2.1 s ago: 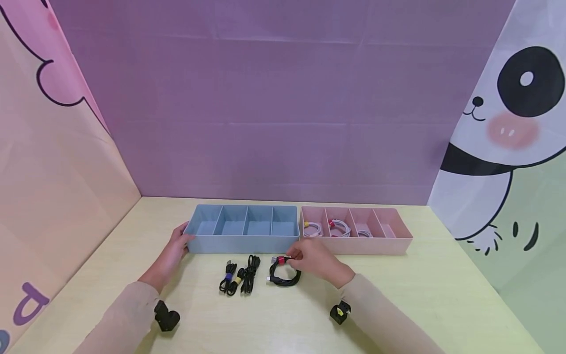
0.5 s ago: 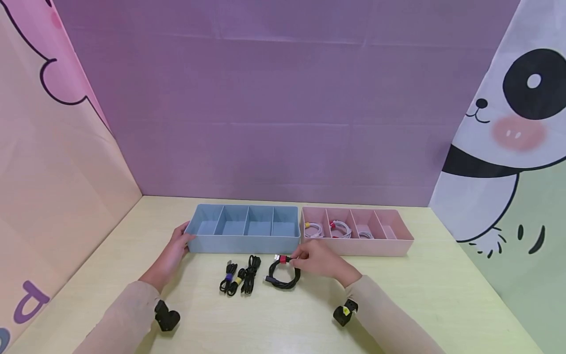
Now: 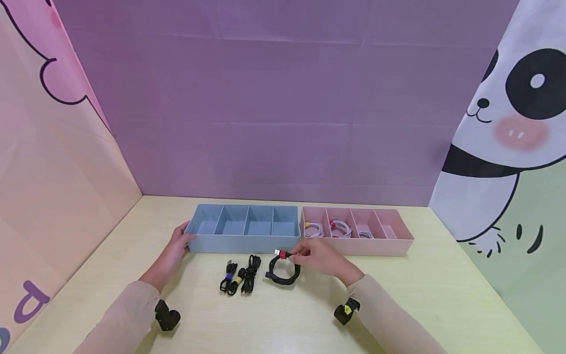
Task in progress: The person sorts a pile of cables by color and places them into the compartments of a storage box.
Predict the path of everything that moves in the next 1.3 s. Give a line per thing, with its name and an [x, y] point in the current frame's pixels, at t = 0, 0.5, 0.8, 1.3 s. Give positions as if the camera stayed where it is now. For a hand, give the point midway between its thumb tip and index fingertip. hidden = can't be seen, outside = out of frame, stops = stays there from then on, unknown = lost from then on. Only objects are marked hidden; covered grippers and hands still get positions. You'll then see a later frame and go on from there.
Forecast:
coiled black cable with red tie: [284, 268] [284, 257] [285, 249] [286, 234]
right hand: [283, 256] [285, 245] [285, 239] [289, 229]

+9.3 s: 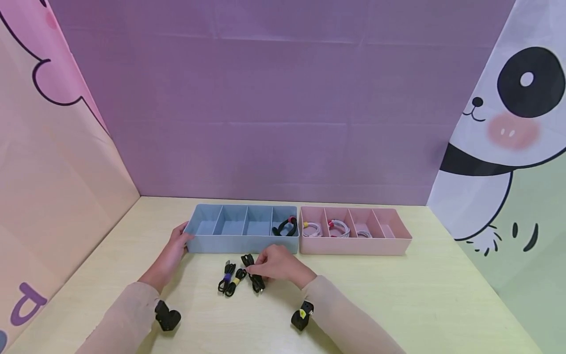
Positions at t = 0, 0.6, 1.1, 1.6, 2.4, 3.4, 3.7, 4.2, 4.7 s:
plain black cable bundle: [253, 273] [253, 268] [252, 263] [252, 255] [255, 236] [259, 221] [258, 218] [258, 218] [259, 228]
right hand: [245, 269] [245, 263] [244, 258] [245, 250] [247, 232] [251, 216] stops

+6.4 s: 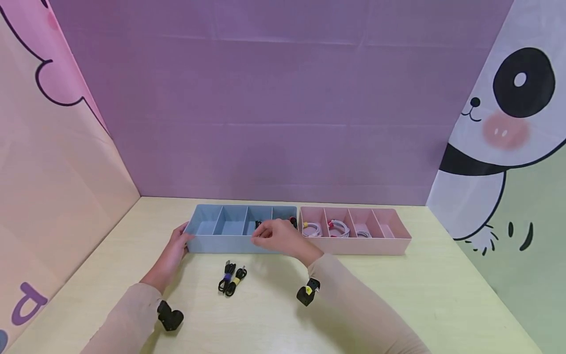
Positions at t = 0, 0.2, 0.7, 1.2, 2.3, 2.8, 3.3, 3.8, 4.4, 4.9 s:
black cable with yellow tie: [235, 281] [235, 281] [235, 281] [235, 281] [240, 287] [239, 286] [237, 272] [235, 267] [233, 251] [233, 237]
right hand: [246, 239] [244, 246] [237, 262] [233, 269] [238, 283] [238, 284] [236, 275] [234, 269] [231, 255] [230, 242]

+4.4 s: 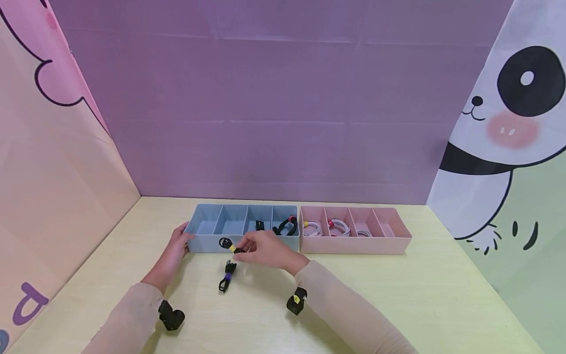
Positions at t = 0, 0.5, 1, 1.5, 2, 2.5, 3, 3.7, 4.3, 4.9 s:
black cable with yellow tie: [233, 249] [232, 235] [234, 228] [233, 220] [231, 215] [234, 216] [230, 233] stops
right hand: [230, 253] [229, 241] [230, 234] [229, 226] [227, 220] [229, 222] [229, 220] [232, 224] [226, 232] [224, 240]

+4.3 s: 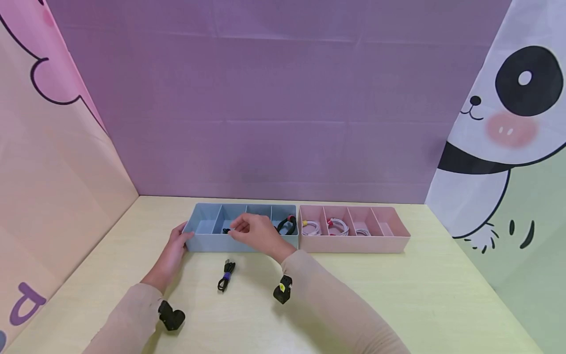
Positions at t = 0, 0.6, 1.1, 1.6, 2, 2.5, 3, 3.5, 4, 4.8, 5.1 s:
black cable with blue tie: [226, 275] [226, 275] [226, 275] [226, 275] [226, 275] [227, 276] [224, 280] [222, 277] [223, 269] [222, 258] [220, 252]
right hand: [224, 231] [222, 239] [220, 256] [221, 262] [222, 264] [223, 270] [225, 276] [224, 274] [224, 270] [223, 261] [220, 256]

